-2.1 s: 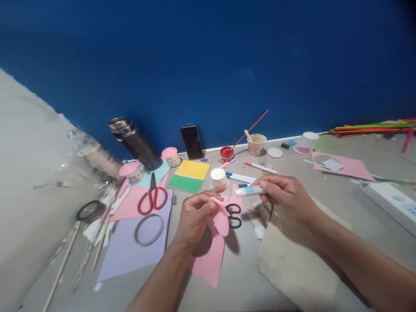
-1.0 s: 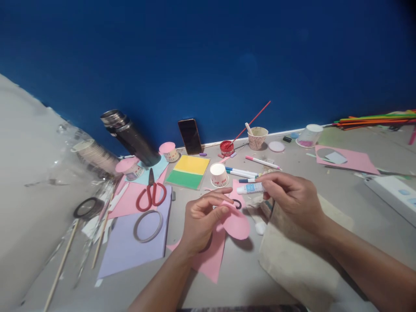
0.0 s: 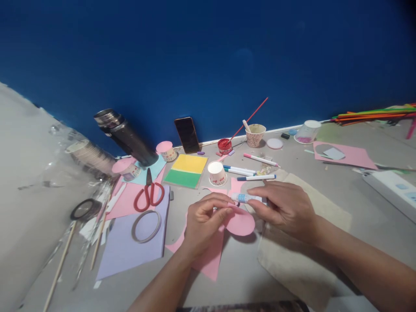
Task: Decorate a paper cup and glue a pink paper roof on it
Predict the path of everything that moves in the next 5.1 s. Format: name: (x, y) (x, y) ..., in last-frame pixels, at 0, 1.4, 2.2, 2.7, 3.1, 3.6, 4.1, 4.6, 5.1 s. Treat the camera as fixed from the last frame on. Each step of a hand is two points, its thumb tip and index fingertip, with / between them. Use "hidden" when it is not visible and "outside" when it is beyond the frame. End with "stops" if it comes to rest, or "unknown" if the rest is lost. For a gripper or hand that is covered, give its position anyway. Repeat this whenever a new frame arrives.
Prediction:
pink paper circle: (240, 222) (226, 214) (230, 209) (236, 212) (240, 216) (242, 231) (238, 224) (237, 222) (238, 229)
white and blue glue tube: (248, 198) (254, 173) (249, 199) (256, 190) (251, 199) (252, 200) (263, 198) (261, 206) (258, 211)
left hand: (232, 208)/(235, 212) (230, 198)/(224, 200) (224, 199)/(226, 201) (224, 203)/(230, 204) (230, 206)/(236, 208) (238, 216)/(241, 220) (233, 209)/(231, 210) (232, 207)/(230, 206) (236, 212)/(233, 210)
right hand: (249, 201)/(247, 201) (263, 163)/(265, 174) (253, 201)/(247, 195) (259, 189)/(253, 184) (249, 203)/(246, 196) (252, 201)/(248, 198) (263, 201)/(259, 197) (261, 214)/(252, 205) (262, 218)/(252, 213)

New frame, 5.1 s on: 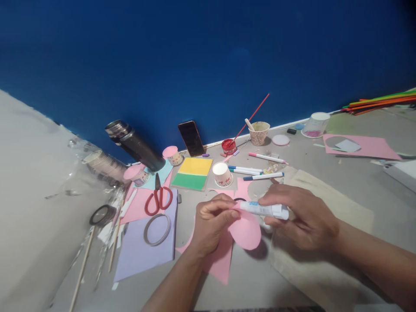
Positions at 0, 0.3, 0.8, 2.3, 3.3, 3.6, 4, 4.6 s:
pink paper circle: (245, 229) (245, 229) (241, 222) (246, 221) (242, 221) (241, 221) (238, 218) (234, 214)
white and blue glue tube: (264, 210) (261, 212) (268, 185) (264, 200) (262, 205) (263, 205) (273, 192) (249, 207)
left hand: (242, 212)/(238, 210) (244, 213)/(241, 206) (241, 212)/(239, 210) (243, 215)/(242, 216) (241, 205)/(239, 211) (251, 211)/(246, 212) (247, 210)/(243, 210) (237, 207)/(241, 207)
right hand: (268, 217)/(257, 212) (263, 216)/(253, 215) (268, 189)/(262, 184) (252, 205)/(261, 216) (248, 207)/(252, 214) (251, 208)/(250, 215) (254, 194)/(253, 197) (243, 212)/(238, 203)

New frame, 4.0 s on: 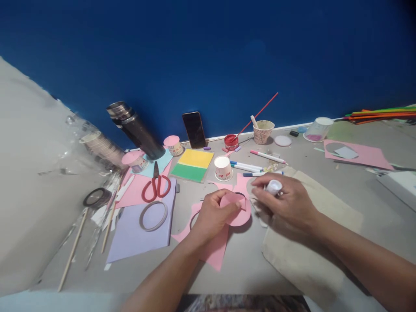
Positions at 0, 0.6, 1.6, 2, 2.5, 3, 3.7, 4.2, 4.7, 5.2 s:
white and blue glue tube: (273, 187) (246, 201) (245, 201) (241, 206) (246, 203) (246, 202) (258, 185) (249, 186) (250, 188) (260, 177)
left hand: (245, 203)/(241, 203) (236, 199)/(240, 200) (234, 209)/(242, 205) (231, 195)/(236, 210) (232, 197)/(242, 204) (234, 201)/(246, 202) (237, 203)/(244, 197) (238, 209)/(236, 183) (239, 199)/(240, 202) (235, 196)/(235, 200)
right hand: (255, 188)/(253, 191) (243, 204)/(239, 196) (245, 204)/(239, 195) (243, 211)/(235, 201) (245, 206)/(239, 198) (243, 206)/(238, 196) (254, 186)/(250, 178) (247, 196)/(241, 183) (247, 194)/(240, 184) (250, 185)/(247, 172)

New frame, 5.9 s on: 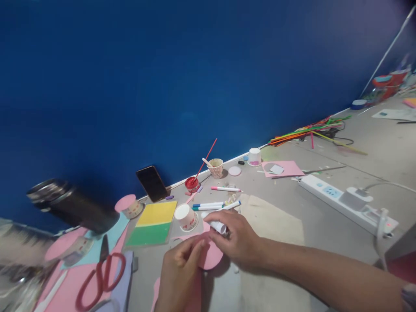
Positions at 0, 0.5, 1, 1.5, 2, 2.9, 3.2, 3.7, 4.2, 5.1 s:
pink paper circle: (211, 253) (205, 250) (199, 248) (193, 245) (197, 237) (193, 236) (197, 235) (189, 239) (190, 273) (190, 273)
white and blue glue tube: (218, 227) (233, 168) (245, 170) (243, 178) stops
right hand: (209, 231)/(201, 222) (235, 173)/(235, 168) (243, 176)/(245, 173) unknown

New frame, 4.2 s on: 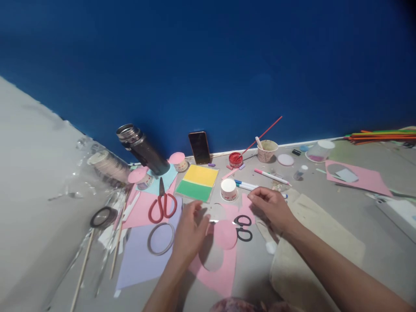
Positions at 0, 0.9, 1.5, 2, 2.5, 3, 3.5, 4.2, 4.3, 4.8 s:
white and blue glue tube: (301, 172) (301, 172) (302, 169) (258, 205) (239, 222) (236, 219) (241, 219) (259, 179) (252, 180) (262, 174)
left hand: (209, 215)/(205, 206) (222, 193)/(215, 186) (229, 223)/(230, 226) (222, 236)/(217, 215) (245, 221)/(238, 216) (243, 215)/(236, 215) (244, 213)/(240, 214) (235, 193)/(226, 180) (235, 193)/(227, 181) (222, 188)/(220, 179)
right hand: (248, 195)/(251, 201) (308, 175)/(311, 168) (296, 173)/(299, 174) (260, 213)/(257, 212) (239, 241)/(244, 220) (243, 232)/(244, 238) (242, 233)/(243, 215) (260, 178)/(259, 177) (254, 180)/(253, 178) (265, 167)/(265, 173)

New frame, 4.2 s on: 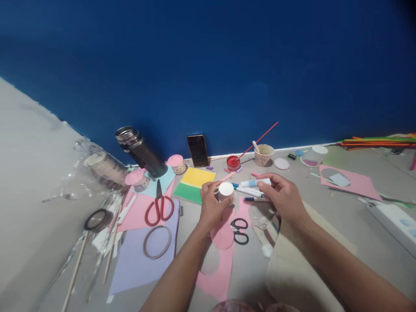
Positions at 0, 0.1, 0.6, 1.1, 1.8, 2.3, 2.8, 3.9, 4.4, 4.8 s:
white and blue glue tube: (255, 183) (249, 184) (260, 177) (249, 200) (257, 187) (263, 177) (251, 183) (248, 188) (241, 196) (243, 192)
decorated white paper cup: (226, 193) (226, 193) (224, 194) (225, 198) (232, 185) (217, 189) (230, 204) (221, 201) (222, 202) (221, 205)
left hand: (232, 196)/(224, 183) (232, 196)/(225, 184) (220, 191)/(218, 182) (218, 192)/(217, 190) (224, 194)/(228, 197) (206, 192)/(206, 201) (216, 198)/(212, 207) (209, 195)/(214, 186) (211, 195)/(216, 190) (210, 195)/(208, 206)
right hand: (257, 181)/(256, 181) (251, 183)/(250, 181) (262, 171)/(262, 177) (244, 199)/(241, 205) (245, 196)/(243, 202) (264, 173)/(263, 170) (249, 181)/(248, 175) (245, 186)/(244, 183) (239, 196)/(237, 194) (242, 191)/(238, 189)

